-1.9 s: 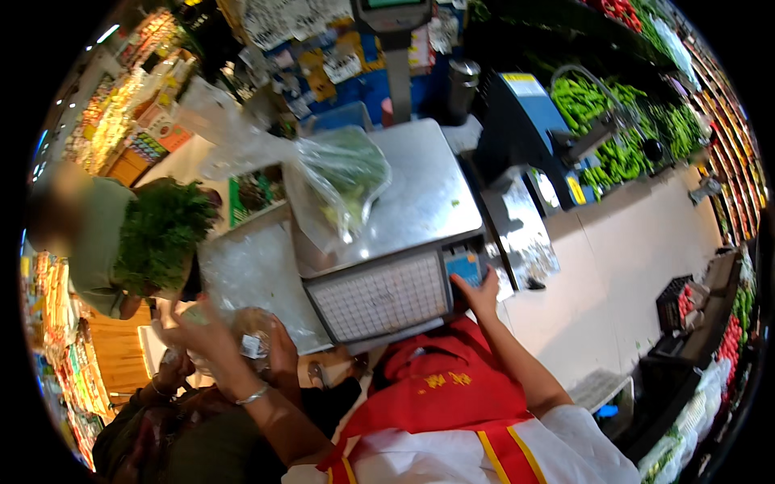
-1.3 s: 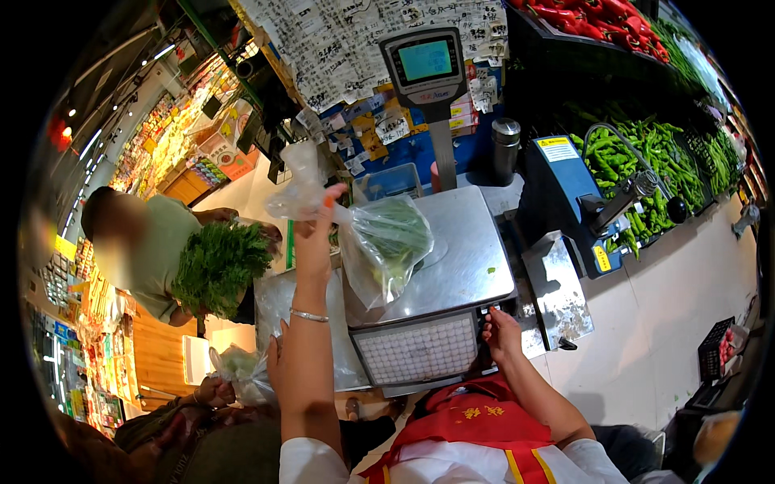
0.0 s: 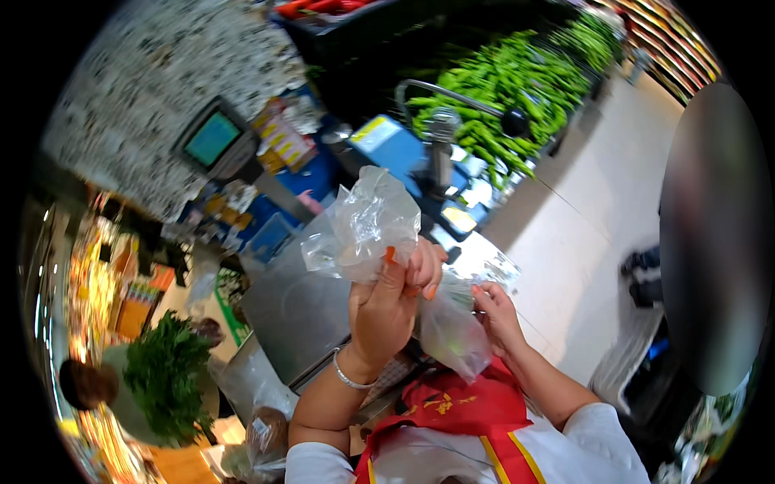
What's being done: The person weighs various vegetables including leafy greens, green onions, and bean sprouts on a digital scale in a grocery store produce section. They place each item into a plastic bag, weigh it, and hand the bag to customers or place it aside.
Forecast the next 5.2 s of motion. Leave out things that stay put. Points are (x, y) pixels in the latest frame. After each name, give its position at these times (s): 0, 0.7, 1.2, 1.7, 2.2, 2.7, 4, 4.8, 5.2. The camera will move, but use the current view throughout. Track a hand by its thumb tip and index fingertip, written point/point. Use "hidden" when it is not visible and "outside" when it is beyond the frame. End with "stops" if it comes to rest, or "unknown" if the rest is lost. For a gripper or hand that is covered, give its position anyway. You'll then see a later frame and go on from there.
small plastic bag of broccoli: (438, 315) (444, 284) (476, 279) (492, 287) (477, 257) (471, 263) (366, 392) (256, 435) (275, 436)
bag sealer lever with a black knob: (513, 122) (513, 122) (513, 122) (513, 122) (513, 122) (547, 261) (495, 135) stops
left hand: (389, 245)/(407, 277) (388, 177)/(375, 204) (401, 175)/(386, 205) (490, 246)/(499, 234) (431, 219)/(434, 223) (455, 208)/(460, 205) (440, 399)/(447, 390) (224, 451)/(224, 446) (248, 456)/(249, 453)
right hand: (476, 289)/(476, 290) (513, 294)/(480, 258) (517, 295)/(509, 240) (503, 250)/(499, 240) (507, 183)/(507, 174) (545, 255)/(542, 248) (491, 320)/(472, 321) (401, 394)/(390, 387) (380, 384)/(370, 380)

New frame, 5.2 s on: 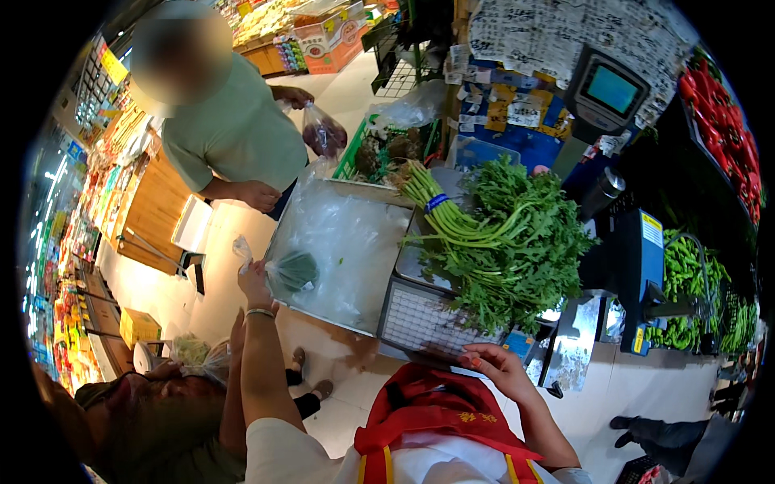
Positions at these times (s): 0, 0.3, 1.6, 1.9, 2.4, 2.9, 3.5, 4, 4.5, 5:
large clear plastic bag: hidden hidden (353, 235) (358, 245) (298, 270) (299, 233) (310, 220) (293, 172) (311, 221) (310, 227)
left hand: (250, 258)/(252, 256) (343, 270)/(338, 255) (333, 260)/(331, 248) (315, 264)/(313, 246) (248, 245)/(260, 239) (239, 226)/(250, 217) (226, 216)/(234, 227) (206, 257)/(206, 255) (227, 231)/(230, 226) (223, 204)/(228, 202)
right hand: (475, 361)/(467, 348) (434, 343)/(428, 330) (377, 224)/(367, 226) (379, 238)/(368, 240) (349, 273)/(345, 274) (337, 232)/(336, 223) (309, 265)/(307, 243) (350, 151)/(350, 134) (372, 247)/(370, 236) (387, 303)/(384, 294)

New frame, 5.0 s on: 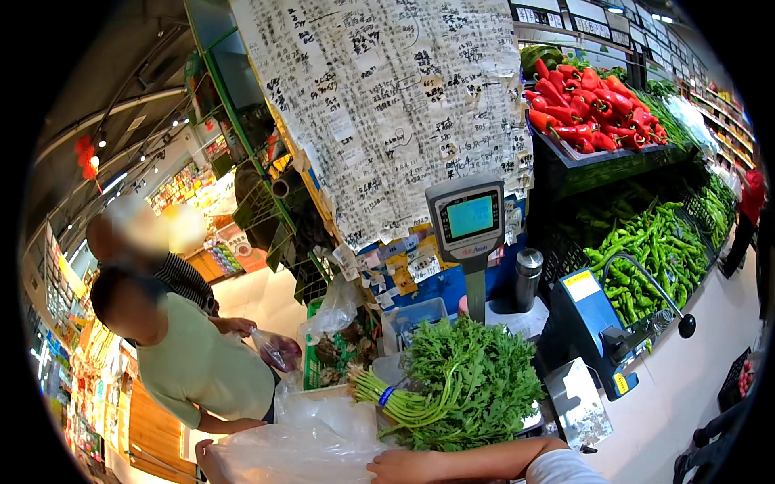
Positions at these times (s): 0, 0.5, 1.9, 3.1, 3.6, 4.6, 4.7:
bunch of leafy greens with a blue band: (460, 382) (460, 382) (460, 382) (453, 389) (410, 387) outside outside
large clear plastic bag: (297, 450) (268, 397) (317, 433) (293, 406) (281, 418) outside outside
left hand: (219, 444)/(223, 442) outside/(231, 482) (242, 468)/(239, 461) (203, 437)/(206, 430) (193, 433)/(199, 413) outside outside
right hand: outside/(379, 480) (269, 448)/(269, 451) (379, 411)/(352, 355) (406, 390)/(387, 325) (426, 395)/(380, 290) (635, 481)/(575, 457) outside/(581, 476)

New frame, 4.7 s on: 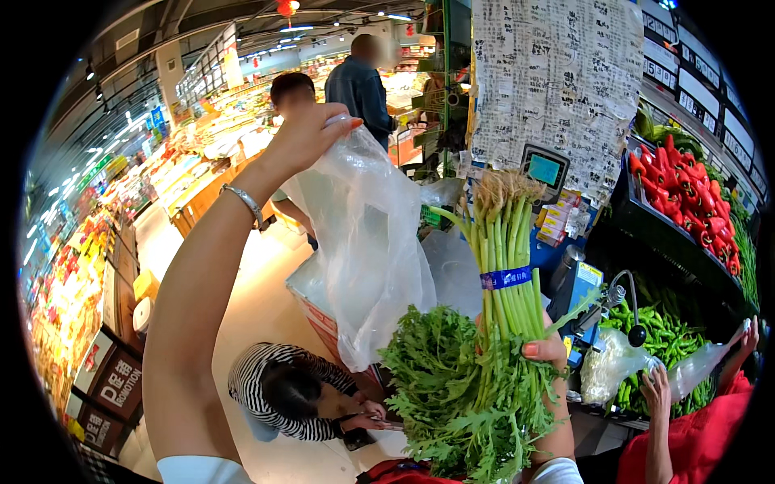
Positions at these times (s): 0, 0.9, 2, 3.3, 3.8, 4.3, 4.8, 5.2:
bunch of leafy greens with a blue band: (482, 363) (432, 435) (355, 405) (403, 324) (395, 283) (364, 247) (357, 231) (388, 219)
large clear plastic bag: (366, 240) (327, 194) (335, 248) (375, 287) (376, 267) (374, 222) (364, 207) (361, 196)
left hand: (355, 122)/(340, 133) (345, 87)/(309, 99) (237, 334)/(237, 320) (327, 450)/(330, 450) (348, 383)/(387, 370) (369, 362)/(377, 355) (284, 164)/(300, 152) (319, 81)/(317, 88)
right hand: (527, 347)/(497, 293) (452, 425)/(398, 348) (377, 343)/(359, 323) (469, 223)/(453, 212) (435, 236)/(411, 228) (443, 189)/(421, 186) (419, 183)/(402, 188) (419, 216)/(414, 214)

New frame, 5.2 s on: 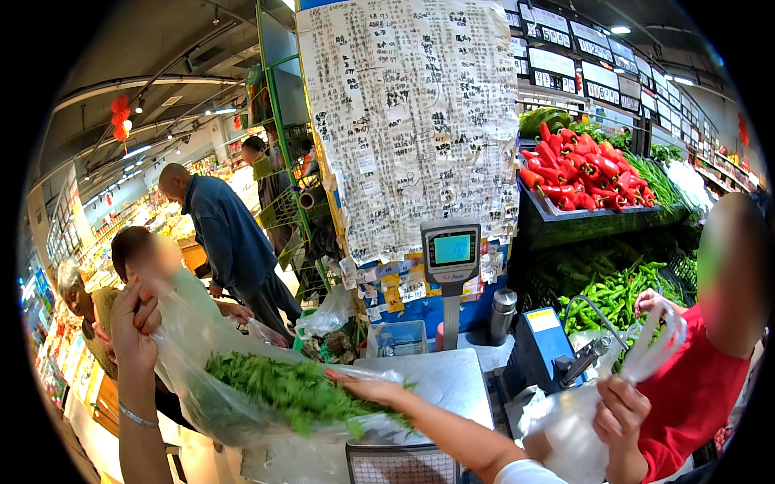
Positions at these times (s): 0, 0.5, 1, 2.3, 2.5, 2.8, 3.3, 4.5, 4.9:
bunch of leafy greens with a blue band: (297, 390) (306, 412) (288, 382) (380, 402) (387, 392) (390, 379) (380, 392) stops
large clear plastic bag: (254, 381) (265, 397) (273, 359) (416, 405) (419, 379) (403, 369) (383, 375) stops
left hand: (134, 275)/(135, 288) (148, 256)/(171, 240) (126, 213)/(152, 197) (407, 430)/(419, 422) (416, 423)/(429, 416) (349, 329)/(360, 325) (293, 419)/(284, 407) outside/(378, 482) outside/(377, 481)
right hand: (332, 380)/(322, 376) (347, 401)/(342, 401) (433, 379)/(435, 357) (431, 320)/(417, 308) (423, 273)/(415, 260) (414, 272)/(403, 263) (515, 435)/(517, 426) (480, 472)/(488, 463) (460, 471)/(488, 462)

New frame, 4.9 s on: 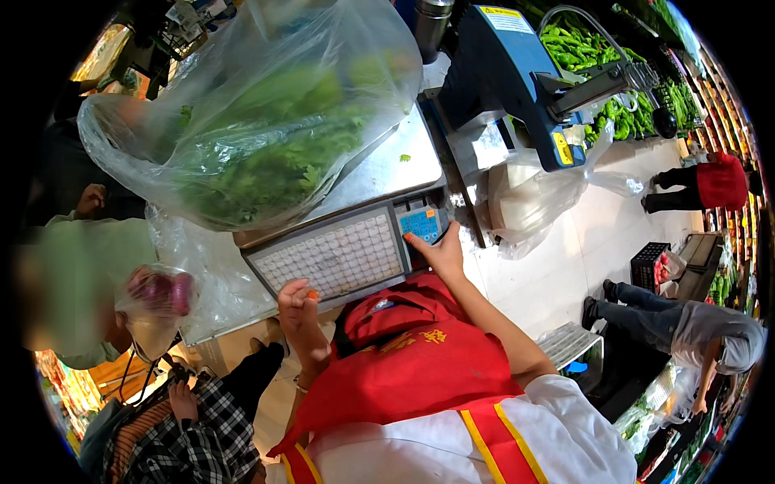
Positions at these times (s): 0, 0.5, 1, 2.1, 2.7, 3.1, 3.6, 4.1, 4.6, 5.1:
bunch of leafy greens with a blue band: (272, 145) (272, 145) (272, 145) (283, 132) (463, 271) (545, 319) (545, 341) (480, 352) (574, 254) (572, 233)
large clear plastic bag: (260, 121) (260, 121) (260, 121) (300, 113) (498, 274) (583, 338) (583, 363) (550, 374) (631, 267) (604, 245)
knotted plastic bag of white food: (533, 196) (533, 196) (533, 196) (533, 196) (533, 196) (533, 196) (533, 196) (537, 210) (601, 239) (630, 187)
left hand: (311, 298)/(303, 283) (289, 288)/(280, 275) (172, 276)/(168, 266) (247, 53)/(262, 45) unknown
right hand: (410, 237)/(444, 221) (427, 227)/(426, 224) (412, 205)/(411, 206) (337, 148)/(368, 133) (631, 325)/outside (560, 352)/(544, 316) (555, 170)/(574, 154) (577, 160)/(570, 169) (652, 216)/(640, 222) (676, 163)/(666, 167)

